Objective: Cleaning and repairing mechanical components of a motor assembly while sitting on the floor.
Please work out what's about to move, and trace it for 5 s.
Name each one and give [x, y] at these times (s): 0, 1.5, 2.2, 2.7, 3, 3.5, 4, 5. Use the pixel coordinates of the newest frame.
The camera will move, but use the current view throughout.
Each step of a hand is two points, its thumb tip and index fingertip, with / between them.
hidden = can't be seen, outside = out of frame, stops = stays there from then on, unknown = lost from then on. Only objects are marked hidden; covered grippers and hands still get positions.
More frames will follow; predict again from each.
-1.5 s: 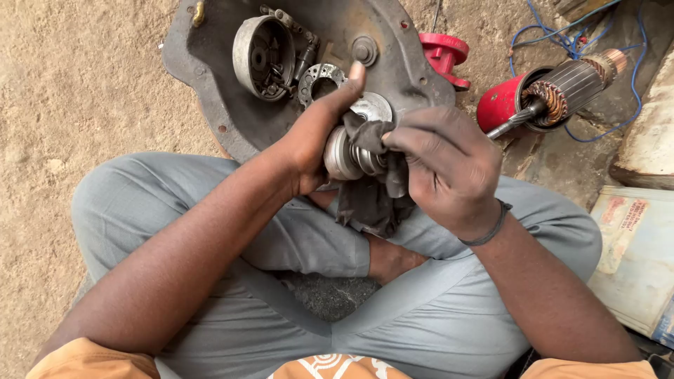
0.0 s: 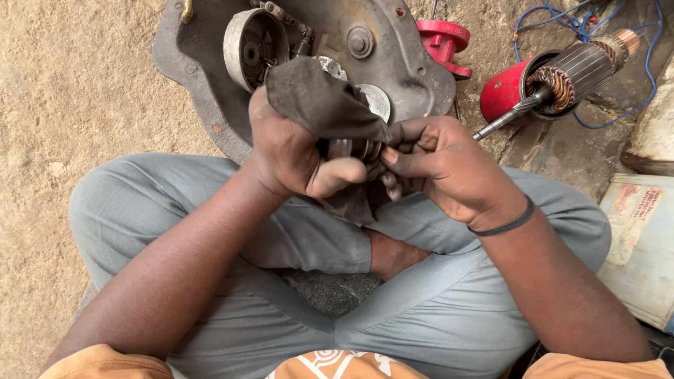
steel starter drive pinion: [353, 149] [347, 156] [339, 137] [340, 137] [344, 151] [345, 157] [349, 159] [357, 143]
dark grey cleaning rag: [332, 121] [403, 164] [392, 160] [428, 139] [421, 144] [394, 158] [397, 152] [394, 161]
left hand: [368, 176]/[363, 117] [304, 44]/[367, 147] [256, 66]/[346, 128] [274, 49]/[352, 117] [287, 47]/[361, 130] [309, 45]/[365, 141] [312, 48]/[367, 144] [313, 90]/[355, 111]
right hand: [387, 155]/[377, 155] [385, 200]/[408, 181] [391, 169]/[437, 105] [509, 117]/[522, 58] [446, 158]/[496, 120] [395, 187]/[404, 166] [389, 189]/[405, 175] [411, 176]/[419, 174]

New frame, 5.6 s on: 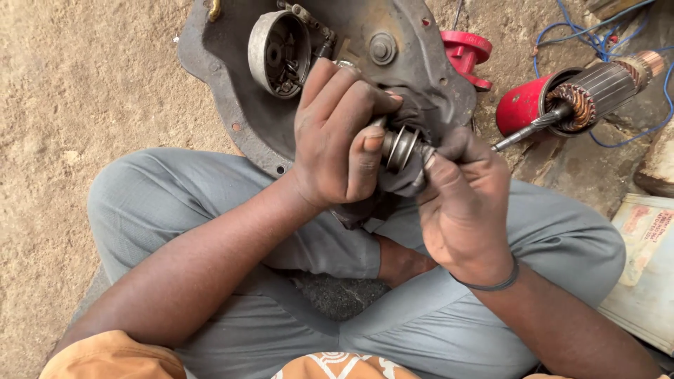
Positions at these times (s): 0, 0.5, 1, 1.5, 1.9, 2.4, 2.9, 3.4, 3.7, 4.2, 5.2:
steel starter drive pinion: [392, 146] [423, 155] [370, 127] [373, 133] [386, 140] [378, 141] [341, 129] [365, 128] [370, 138] [377, 145] [382, 120]
dark grey cleaning rag: [411, 168] [407, 183] [432, 163] [427, 164] [427, 162] [456, 155] [420, 146] [424, 145] [415, 149] [421, 171] [623, 123]
left hand: [382, 127]/[389, 102] [394, 145]/[403, 120] [315, 40]/[389, 110] [330, 46]/[398, 123] [347, 73]/[401, 133] [343, 61]/[404, 140] [340, 53]/[392, 130] [390, 101]/[371, 120] [383, 75]/[381, 112] [395, 92]/[398, 136] [418, 125]/[388, 86]
right hand: [431, 155]/[438, 162] [435, 144]/[413, 141] [468, 136]/[475, 144] [444, 170]/[462, 166] [427, 171]/[446, 172] [498, 149]/[521, 150] [400, 198]/[437, 161] [405, 172]/[433, 164] [417, 166]/[432, 151] [514, 79]/[524, 104] [603, 71]/[618, 74]

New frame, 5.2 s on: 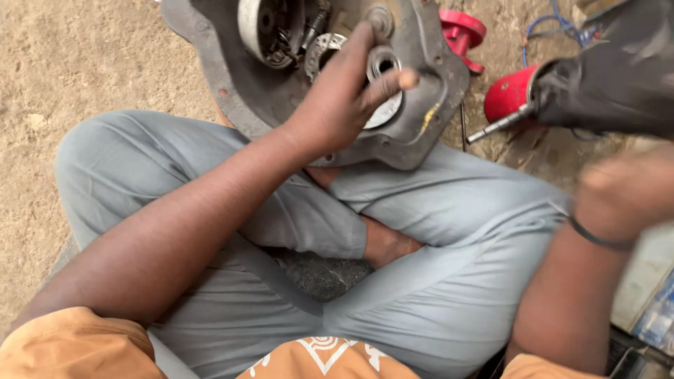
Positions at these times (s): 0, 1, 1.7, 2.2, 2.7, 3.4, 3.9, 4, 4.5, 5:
steel starter drive pinion: [382, 67] [361, 84] [362, 108] [369, 119] stops
dark grey cleaning rag: [611, 84] [447, 115] [432, 119] [417, 113] [430, 112] [430, 104] [434, 103] [427, 106] [413, 115] [422, 110]
left hand: [414, 86]/[384, 49] [371, 103]/[368, 66] [378, 126]/[374, 94] [397, 118]/[397, 89] [402, 100]/[400, 85] [410, 91]/[400, 87] [386, 77]/[390, 93] [387, 79]/[391, 93] [402, 92]/[381, 98] [399, 88]/[382, 101]
right hand: [595, 32]/[609, 36] [443, 87]/[446, 81] [423, 98]/[427, 94] [403, 100]/[411, 89] [423, 79]/[432, 76] [426, 57]/[427, 60] [406, 97]/[418, 93] [410, 112]/[416, 109] [411, 136]/[410, 129] [409, 127]/[410, 117]

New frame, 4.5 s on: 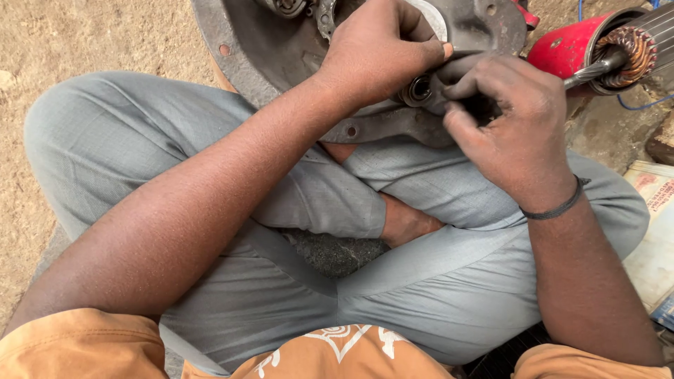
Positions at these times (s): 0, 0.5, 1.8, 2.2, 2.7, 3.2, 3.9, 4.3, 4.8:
steel starter drive pinion: [417, 89] [417, 89] [417, 89] [417, 89] [417, 89] [454, 64] [460, 61] [450, 57] [453, 58]
dark grey cleaning rag: [458, 79] [469, 72] [474, 63] [475, 68] [475, 67] [480, 63] [483, 62] [478, 60] [483, 57]
left hand: [446, 48]/[417, 54] [442, 42]/[417, 58] [434, 44]/[418, 45] [440, 47]/[422, 51] [435, 45]/[418, 43] [436, 35]/[416, 41] [440, 33]/[418, 42] [422, 30]/[403, 48] [437, 24]/[410, 45]
right hand: [456, 105]/[457, 97] [452, 93]/[456, 81] [452, 98]/[458, 80] [430, 105]/[440, 104] [440, 98]/[449, 100] [426, 85]/[466, 90] [431, 78]/[458, 96] [438, 82]/[457, 74] [440, 85]/[447, 91]

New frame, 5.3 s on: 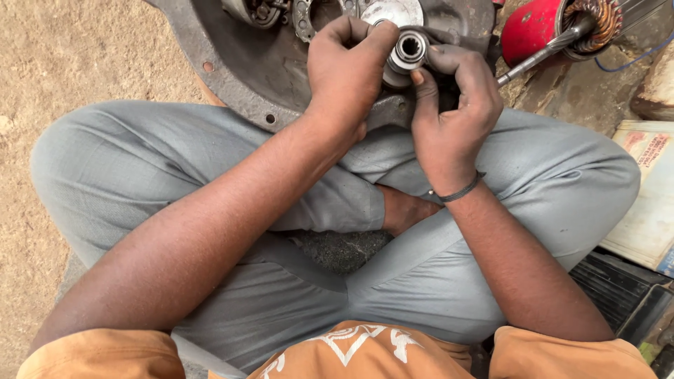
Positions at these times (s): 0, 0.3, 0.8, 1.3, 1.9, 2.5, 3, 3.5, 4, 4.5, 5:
steel starter drive pinion: [406, 54] [415, 57] [411, 59] [418, 60] [414, 53] [421, 51] [425, 49] [422, 58] [419, 58] [416, 59] [394, 68]
dark grey cleaning rag: [448, 47] [451, 52] [448, 53] [452, 53] [456, 50] [452, 52] [456, 48] [457, 45] [460, 58] [475, 71] [473, 78]
left hand: [388, 27]/[380, 45] [396, 36]/[382, 56] [398, 38]/[384, 54] [411, 31]/[392, 51] [408, 22]/[387, 39] [411, 31]/[390, 48] [411, 32]/[397, 51] [414, 31]/[397, 52] [428, 38]/[403, 52] [410, 33]/[399, 38] [396, 62]/[399, 43]
right hand: [413, 68]/[432, 65] [402, 67]/[434, 62] [407, 68]/[434, 75] [406, 70]/[432, 89] [409, 73]/[439, 74] [423, 64]/[439, 50] [421, 63]/[444, 52] [410, 70]/[429, 81] [402, 88]/[410, 90] [499, 43]/[521, 31] [497, 45]/[505, 25]

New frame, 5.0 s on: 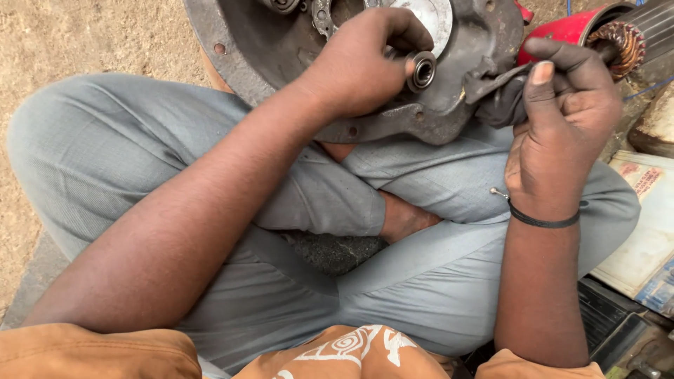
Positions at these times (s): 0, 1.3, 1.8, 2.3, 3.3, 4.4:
steel starter drive pinion: [419, 72] [424, 66] [414, 63] [461, 89] [470, 121] [472, 103]
dark grey cleaning rag: [500, 95] [479, 105] [474, 103] [534, 103] [542, 140] [453, 166]
left hand: [419, 66]/[425, 45] [433, 89]/[425, 40] [407, 68]/[418, 42] [463, 118]/[470, 50] [477, 170]/[511, 88] [442, 126]/[430, 119]
right hand: [533, 64]/[543, 45] [481, 77]/[495, 72] [479, 71]/[493, 71] [585, 55]/[578, 67] [573, 113]/[563, 106] [478, 152]/[485, 152]

